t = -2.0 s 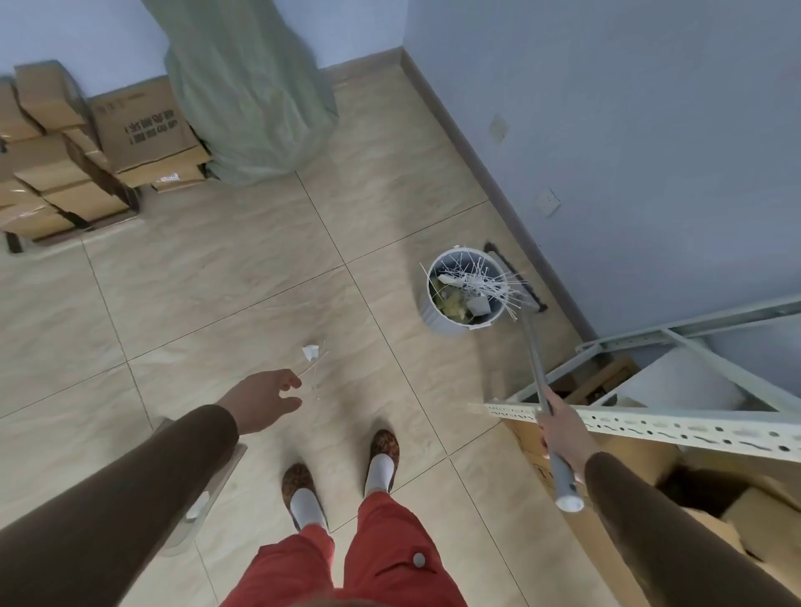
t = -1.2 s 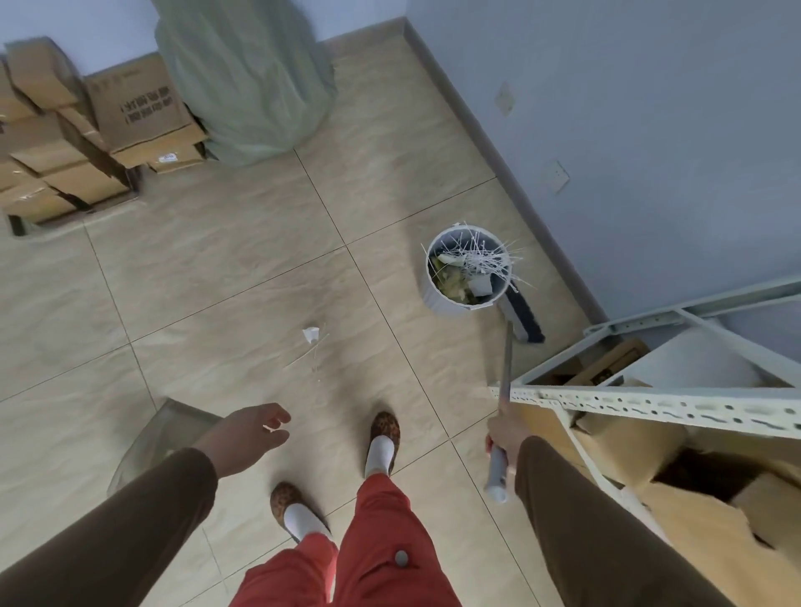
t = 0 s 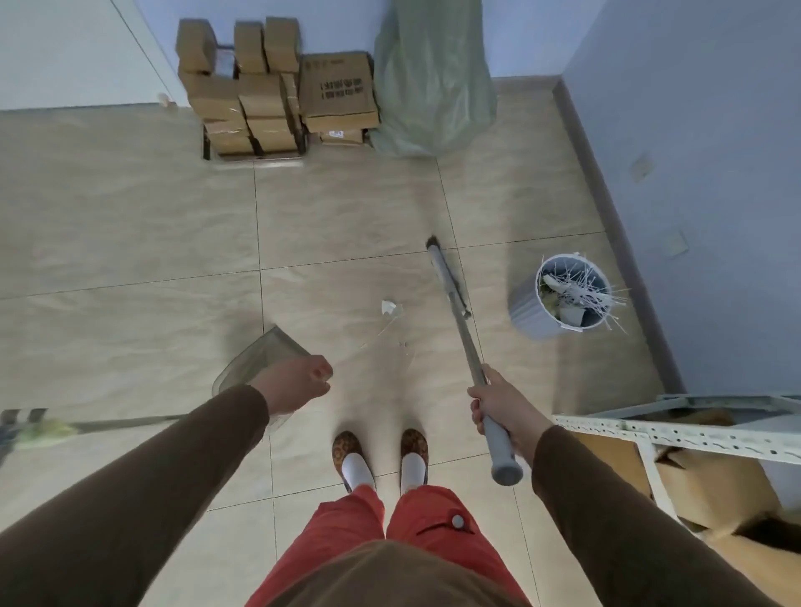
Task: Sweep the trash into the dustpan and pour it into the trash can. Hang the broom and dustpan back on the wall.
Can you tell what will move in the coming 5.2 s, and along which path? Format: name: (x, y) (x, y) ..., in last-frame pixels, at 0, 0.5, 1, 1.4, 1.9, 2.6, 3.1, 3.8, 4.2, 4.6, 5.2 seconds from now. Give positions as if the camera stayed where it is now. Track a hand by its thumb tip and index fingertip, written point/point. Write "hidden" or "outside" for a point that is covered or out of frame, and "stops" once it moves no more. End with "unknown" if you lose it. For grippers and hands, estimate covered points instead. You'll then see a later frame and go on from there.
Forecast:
grey broom with metal handle: (467, 340) (438, 358) (461, 354) (444, 364) (383, 418) (382, 452) (455, 431) (551, 487) (566, 495) (567, 483) (551, 441)
translucent long-handled dustpan: (250, 373) (250, 373) (248, 397) (259, 398) (307, 380) (307, 385) (311, 375) (504, 226) (564, 242) (582, 256) (592, 212)
pile of paper scraps: (278, 399) (278, 399) (268, 396) (273, 399) (319, 389) (320, 387) (323, 380) (505, 217) (577, 236) (569, 295) (572, 306)
left hand: (326, 384)/(331, 376) (187, 381)/(180, 354) (90, 443)/(40, 413) (135, 428)/(133, 427) (242, 358)/(237, 367) (240, 411)/(233, 398) (246, 406)/(263, 382) (446, 366)/(482, 368) (463, 385)/(497, 395) (468, 362)/(497, 372) (461, 293)/(498, 304)
right hand: (474, 392)/(479, 365) (483, 408)/(466, 388) (496, 416)/(489, 383) (466, 417)/(468, 393) (421, 467)/(418, 453) (417, 492)/(412, 474) (484, 481)/(481, 462) (574, 518)/(579, 533) (584, 529)/(593, 546) (583, 518)/(590, 536) (573, 467)/(574, 480)

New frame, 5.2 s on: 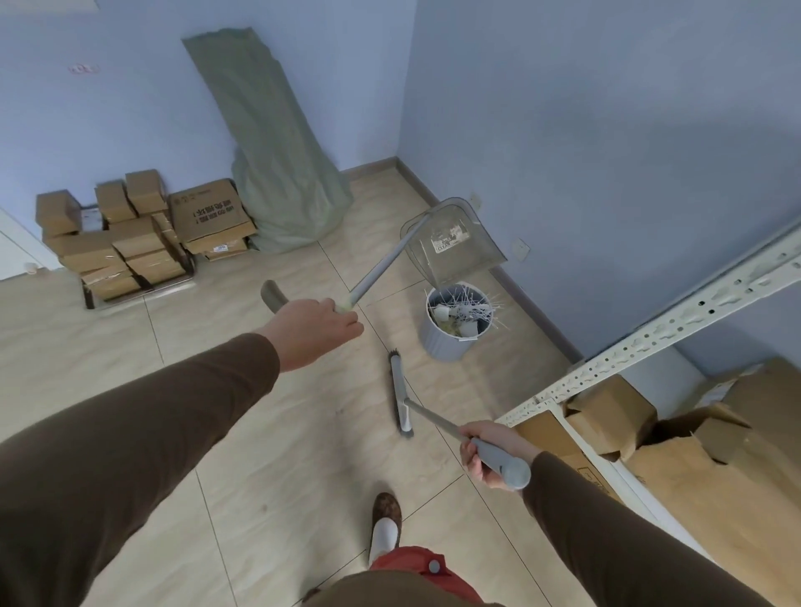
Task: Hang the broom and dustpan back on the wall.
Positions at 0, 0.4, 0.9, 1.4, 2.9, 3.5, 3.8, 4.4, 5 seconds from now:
grey broom with metal handle: (436, 419) (424, 313) (420, 148) outside outside outside stops
translucent long-handled dustpan: (436, 244) (406, 206) (356, 169) (368, 75) outside outside outside outside outside
left hand: (317, 329)/(349, 327) (331, 188)/(362, 194) (335, 48)/(334, 41) outside outside outside outside outside outside
right hand: (459, 433)/(460, 441) (448, 308)/(443, 312) (454, 43)/(420, 110) outside outside outside outside outside outside

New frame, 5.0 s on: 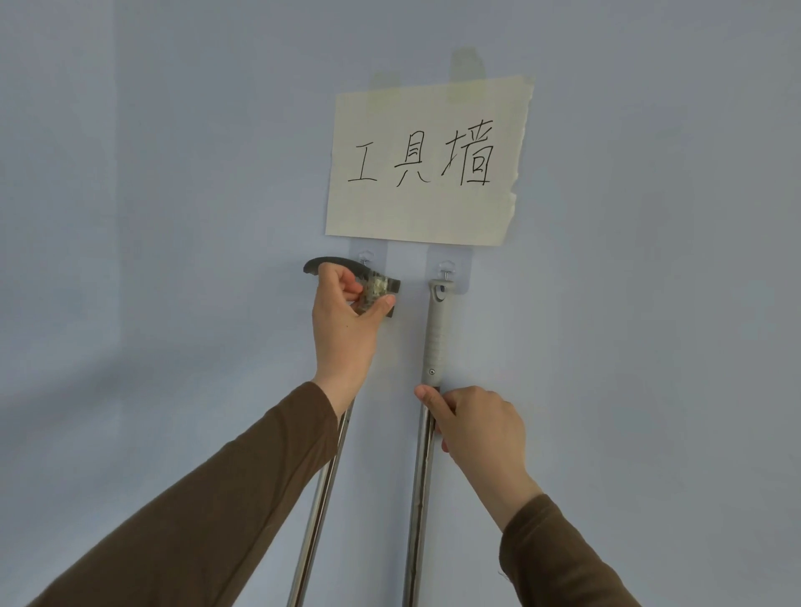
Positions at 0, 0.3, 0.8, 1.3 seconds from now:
left hand: (392, 294)/(358, 282) (394, 301)/(366, 292) (400, 336)/(375, 310) (399, 353)/(375, 325)

